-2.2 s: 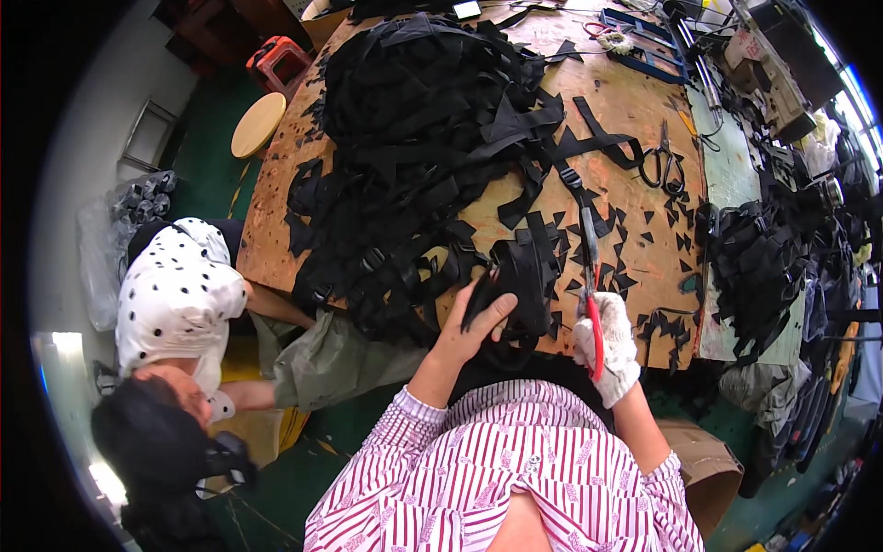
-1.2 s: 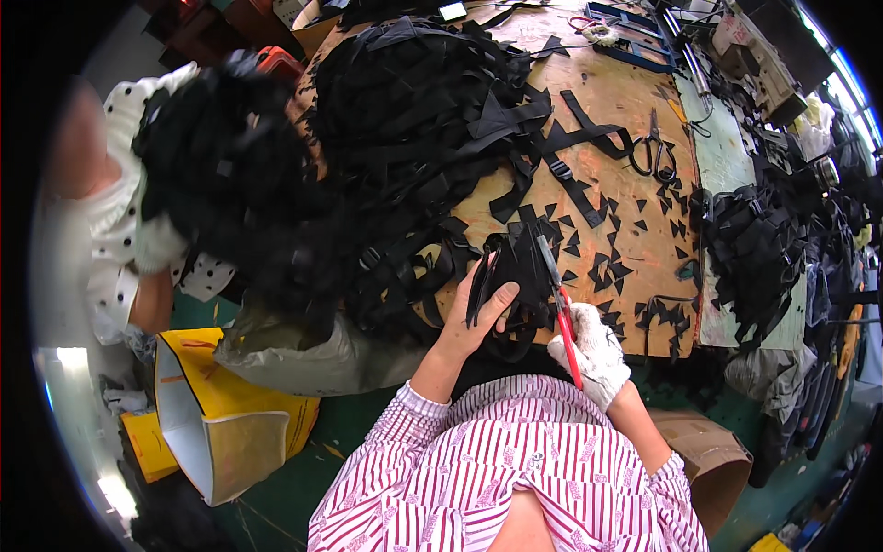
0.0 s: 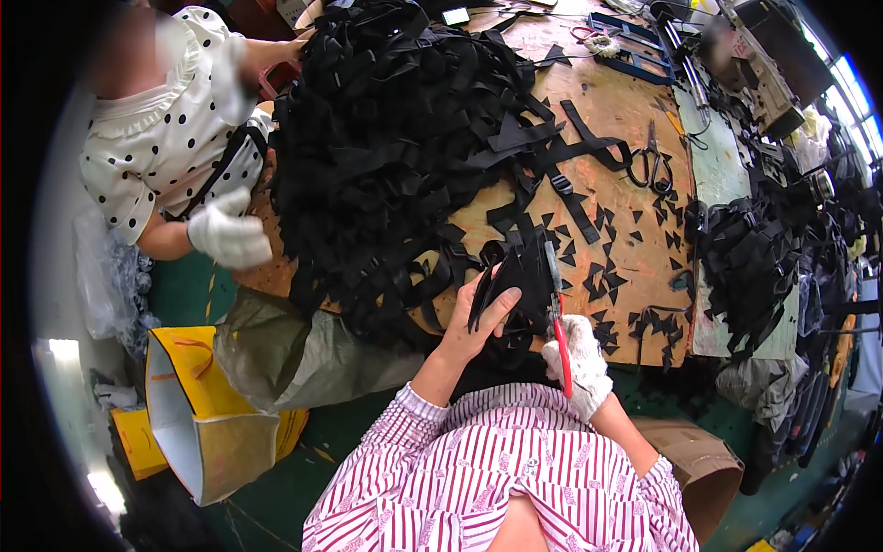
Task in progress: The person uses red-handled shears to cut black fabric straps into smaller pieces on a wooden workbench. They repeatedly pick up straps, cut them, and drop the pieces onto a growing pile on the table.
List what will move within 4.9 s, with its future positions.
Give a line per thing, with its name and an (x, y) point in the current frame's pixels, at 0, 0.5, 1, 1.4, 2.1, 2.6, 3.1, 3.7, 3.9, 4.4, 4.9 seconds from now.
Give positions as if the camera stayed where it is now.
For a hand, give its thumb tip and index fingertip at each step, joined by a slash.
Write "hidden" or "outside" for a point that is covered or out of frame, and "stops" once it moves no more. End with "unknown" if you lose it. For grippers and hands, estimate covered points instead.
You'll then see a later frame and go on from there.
red-handled shears: (557, 312) (560, 307) (559, 306) (569, 300) (592, 276) (627, 277) (666, 343) (650, 340) (654, 342) (675, 345) (683, 335)
bundle of black fabric straps: (513, 282) (516, 282) (511, 284) (515, 284) (554, 303) (486, 228) (337, 293) (322, 137) (288, 153) (314, 54) (616, 319)
left hand: (519, 291)/(522, 272) (523, 298)/(524, 279) (517, 297)/(519, 279) (520, 303)/(523, 279) (560, 342)/(557, 279) (531, 261)/(508, 239) (366, 244)/(391, 147) (419, 217)/(352, 98) (400, 220)/(430, 161) (430, 69)/(456, 93) (625, 352)/(617, 313)
right hand: (549, 346)/(557, 328) (549, 341)/(557, 326) (552, 344)/(554, 333) (558, 334)/(562, 323) (563, 313)/(586, 285) (589, 313)/(610, 292) (636, 365)/(647, 357) (619, 368)/(636, 354) (621, 369)/(639, 356) (634, 371)/(650, 358) (641, 361)/(656, 340)

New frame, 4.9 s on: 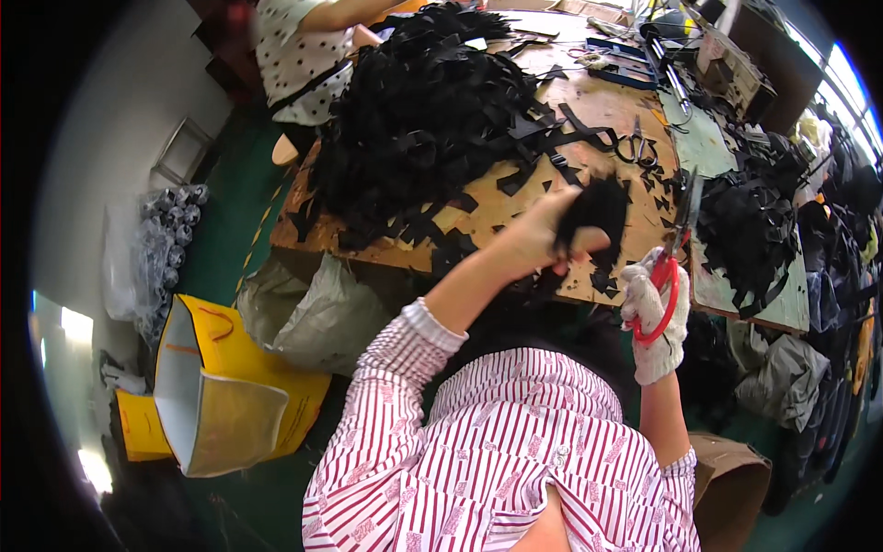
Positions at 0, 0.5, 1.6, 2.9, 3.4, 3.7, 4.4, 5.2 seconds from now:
red-handled shears: (672, 253) (651, 264) (617, 272) (564, 292) (566, 290) (567, 288) (627, 260) (564, 121)
bundle of black fabric straps: (596, 215) (610, 278) (419, 247) (502, 250) (510, 259) (512, 265) (519, 252) (479, 217)
left hand: (608, 241)/(598, 217) (604, 287)/(608, 261) (435, 244)/(428, 238) (527, 253)/(528, 259) (533, 261)/(532, 268) (533, 267)/(531, 275) (544, 273)/(541, 239) (505, 214)/(516, 218)
right hand: (635, 279)/(649, 265) (617, 292)/(634, 277) (592, 299)/(606, 286) (548, 336)/(573, 305) (554, 334)/(575, 312) (556, 330)/(573, 312) (605, 297)/(611, 271) (554, 157)/(567, 135)

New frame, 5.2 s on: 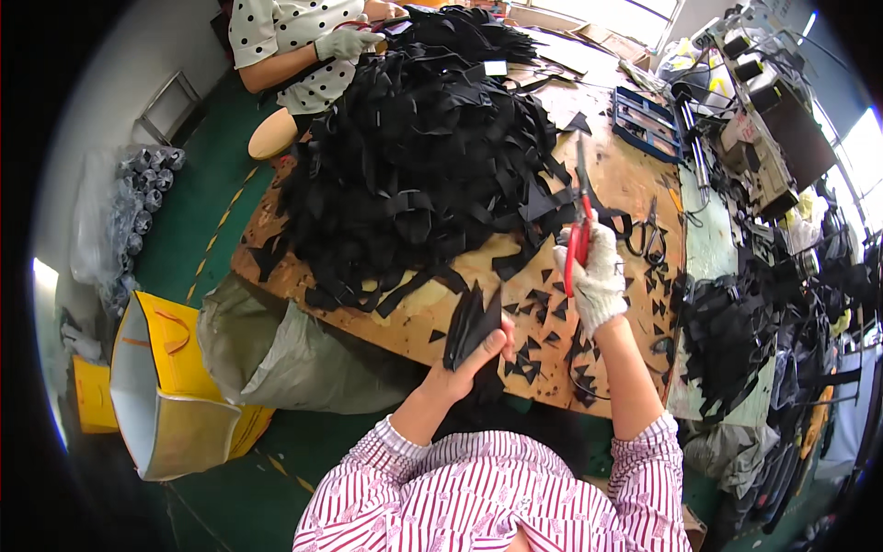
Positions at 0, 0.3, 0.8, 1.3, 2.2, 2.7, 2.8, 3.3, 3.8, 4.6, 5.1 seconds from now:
red-handled shears: (584, 210) (531, 193) (592, 205) (604, 227) (591, 249) (582, 292) (583, 298) (587, 350) (532, 371) (528, 373) (533, 367)
bundle of black fabric straps: (472, 326) (469, 324) (474, 327) (474, 296) (477, 311) (480, 322) (473, 328) (428, 331) (440, 330) (468, 338) (481, 340)
left hand: (503, 334)/(511, 330) (505, 332)/(492, 340) (506, 331)/(509, 333) (501, 296)/(504, 296) (506, 311)/(509, 299) (508, 325)/(504, 315) (502, 327)/(494, 315) (461, 318)/(453, 316) (475, 323)/(468, 312) (497, 333)/(493, 326) (497, 332)/(493, 325)
right hand: (563, 249)/(583, 225) (533, 227)/(546, 193) (563, 223)/(586, 205) (564, 251)/(589, 233) (550, 273)/(575, 253) (535, 324)/(558, 298) (537, 333)/(562, 305) (554, 386)/(581, 358) (522, 423)/(545, 371) (515, 420)/(539, 380) (517, 412)/(539, 380)

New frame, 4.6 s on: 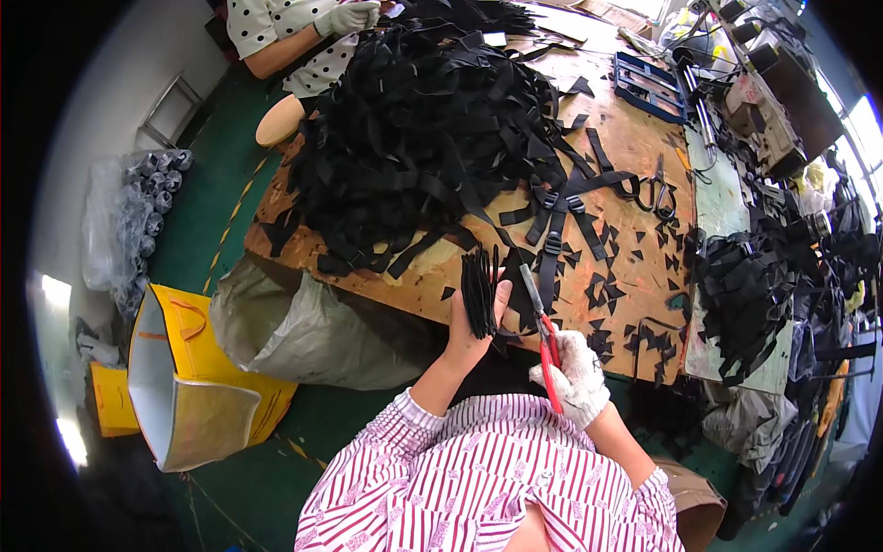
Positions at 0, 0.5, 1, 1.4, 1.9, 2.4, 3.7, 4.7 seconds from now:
red-handled shears: (542, 327) (548, 322) (583, 296) (566, 228) (499, 153) (587, 183) (552, 317) (553, 315)
bundle of black fabric straps: (480, 291) (494, 294) (469, 277) (485, 296) (441, 292) (443, 281) (467, 284) (491, 295)
left hand: (509, 284)/(505, 279) (510, 285)/(506, 279) (504, 288)/(503, 271) (493, 319)/(498, 284) (468, 291)/(468, 294) (471, 278)/(480, 278) (501, 280)/(497, 275) (506, 292)/(501, 300)
right hand: (531, 377)/(554, 335) (533, 368)/(555, 335) (557, 334)/(575, 313) (536, 269)/(557, 244) (475, 187)/(500, 167) (540, 236)/(553, 197) (538, 370)/(565, 314) (541, 360)/(559, 331)

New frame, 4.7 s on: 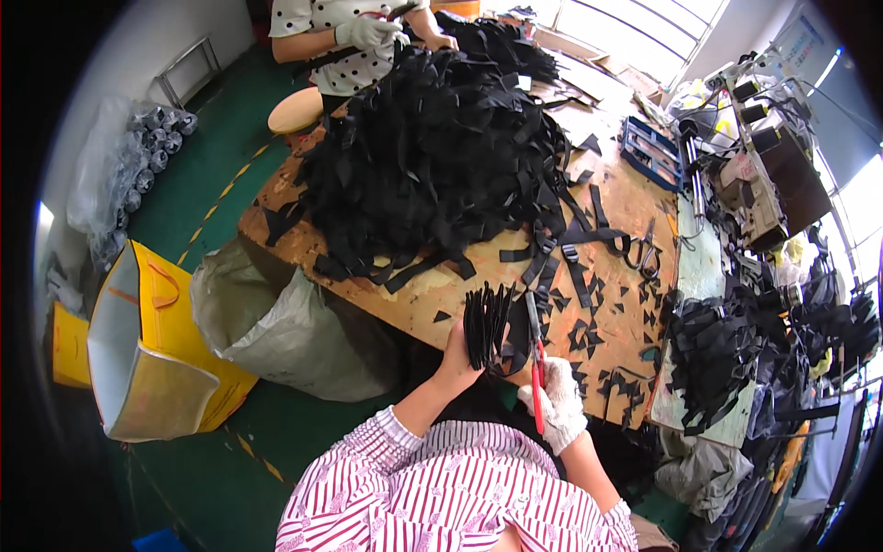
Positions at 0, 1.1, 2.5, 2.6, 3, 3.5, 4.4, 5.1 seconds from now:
red-handled shears: (537, 352) (596, 332) (568, 342) (572, 343) (584, 347) (577, 349) (572, 353) (564, 352)
bundle of black fabric straps: (486, 324) (494, 340) (476, 250) (499, 248) (462, 276) (334, 253) (310, 266) (345, 245)
left hand: (501, 323)/(495, 330) (508, 338)/(513, 327) (472, 257)/(462, 244) (496, 263)/(487, 245) (463, 284)/(457, 263) (348, 257)/(343, 258) (322, 266)/(319, 261) (326, 260)/(323, 243)
right hand: (520, 393)/(540, 368) (568, 361)/(580, 350) (543, 366)/(556, 359) (547, 368)/(559, 359) (557, 369)/(570, 362) (551, 373)/(566, 363) (544, 377)/(560, 365) (538, 378)/(556, 367)

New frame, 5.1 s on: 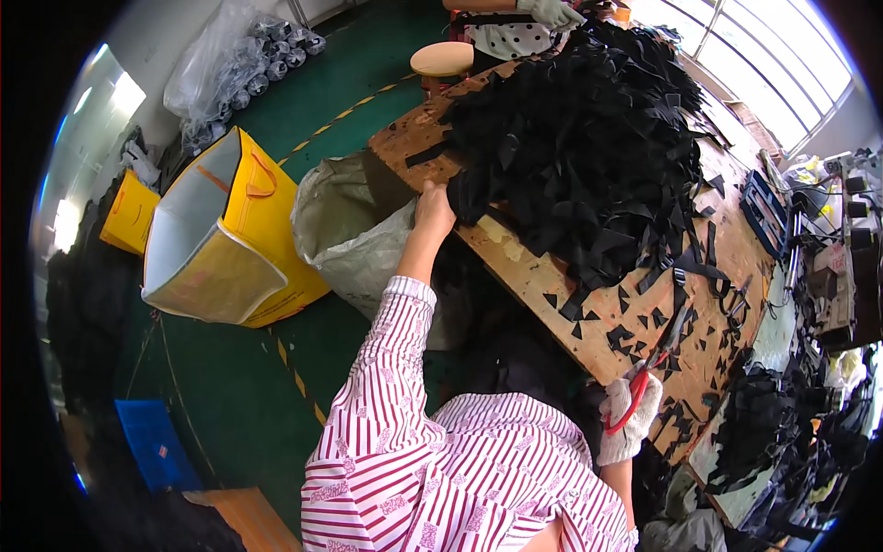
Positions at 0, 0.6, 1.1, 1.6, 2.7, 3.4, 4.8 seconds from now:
red-handled shears: (648, 364) (645, 362) (666, 337) (675, 348) (605, 383) (603, 380) (639, 386)
bundle of black fabric straps: (469, 196) (508, 255) (588, 325) (599, 361) (575, 316) (580, 337) (572, 314)
left hand: (446, 204)/(448, 187) (530, 268)/(528, 262) (606, 332)/(605, 328) (616, 344)/(635, 341) (606, 319)/(596, 325) (579, 327)/(595, 324) (600, 340)/(601, 311)
right hand: (617, 381)/(635, 376) (612, 378)/(633, 372) (634, 348)/(647, 347) (642, 362)/(652, 352) (578, 418)/(617, 384) (575, 411)/(601, 392) (618, 401)/(617, 401)

